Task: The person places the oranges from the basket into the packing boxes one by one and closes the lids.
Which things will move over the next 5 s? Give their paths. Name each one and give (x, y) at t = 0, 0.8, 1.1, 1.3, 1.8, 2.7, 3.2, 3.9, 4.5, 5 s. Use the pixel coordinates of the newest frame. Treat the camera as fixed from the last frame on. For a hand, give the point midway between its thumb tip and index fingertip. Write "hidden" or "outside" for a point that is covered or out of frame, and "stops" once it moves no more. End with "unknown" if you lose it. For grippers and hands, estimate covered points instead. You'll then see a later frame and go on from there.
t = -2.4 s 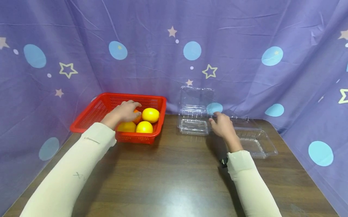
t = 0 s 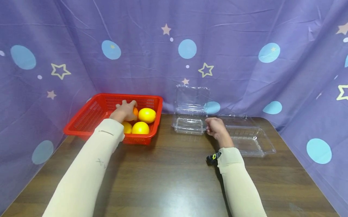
deep orange tangerine: (133, 113) (146, 101) (157, 99) (165, 100) (177, 108) (186, 118) (186, 119) (189, 120) stops
left hand: (132, 113) (147, 101) (159, 100) (166, 102) (178, 109) (185, 119) (185, 120) (182, 110) (156, 103) (147, 109)

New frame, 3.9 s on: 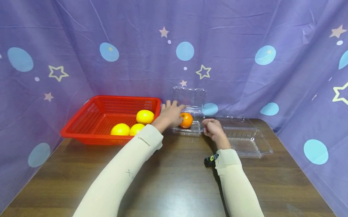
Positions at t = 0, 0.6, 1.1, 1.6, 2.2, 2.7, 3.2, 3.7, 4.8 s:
yellow orange: (145, 118) (145, 118) (145, 118) (147, 118) (148, 118) (149, 119) (146, 115) (145, 107) (174, 109)
left hand: (180, 112) (154, 104) (145, 111) (145, 117) (147, 118) (146, 119) (144, 115) (145, 106) (174, 109)

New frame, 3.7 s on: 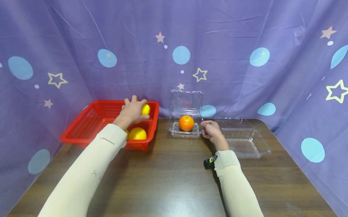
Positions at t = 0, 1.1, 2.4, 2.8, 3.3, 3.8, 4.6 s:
yellow orange: (144, 110) (172, 112) (182, 121) (183, 123) (183, 124) (182, 127) (179, 126)
left hand: (144, 109) (172, 112) (182, 121) (183, 122) (183, 125) (183, 127) (178, 117)

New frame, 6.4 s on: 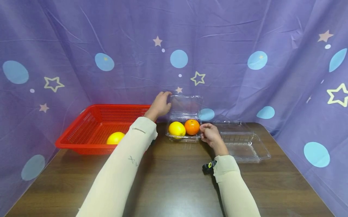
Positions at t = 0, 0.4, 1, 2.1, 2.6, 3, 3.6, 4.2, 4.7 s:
left hand: (167, 98) (169, 100) (167, 108) (166, 126) (165, 133) (166, 132) (166, 132) (166, 133) (170, 133)
right hand: (196, 127) (196, 127) (198, 124) (196, 130) (195, 137) (195, 136) (195, 136) (195, 137) (192, 134)

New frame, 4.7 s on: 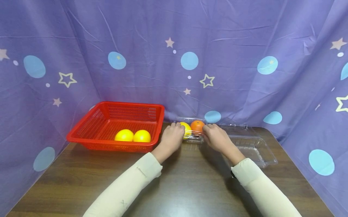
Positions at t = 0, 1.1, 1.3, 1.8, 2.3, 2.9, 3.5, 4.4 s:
clear plastic clamshell box: (250, 146) (250, 146) (250, 146) (250, 146) (250, 146) (250, 146) (246, 145) (246, 140)
right hand: (199, 135) (195, 129) (202, 130) (229, 127) (252, 130) (255, 136) (250, 138) (250, 135)

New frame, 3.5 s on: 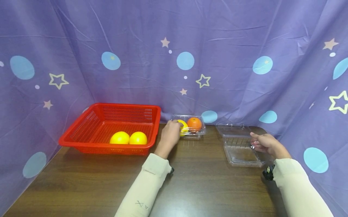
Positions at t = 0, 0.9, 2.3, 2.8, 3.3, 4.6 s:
clear plastic clamshell box: (244, 145) (244, 140) (237, 140) (219, 141) (200, 143) (188, 143)
left hand: (177, 128) (177, 128) (179, 128) (178, 122) (160, 122) (138, 137)
right hand: (246, 138) (247, 135) (238, 133) (222, 133) (205, 134) (196, 132)

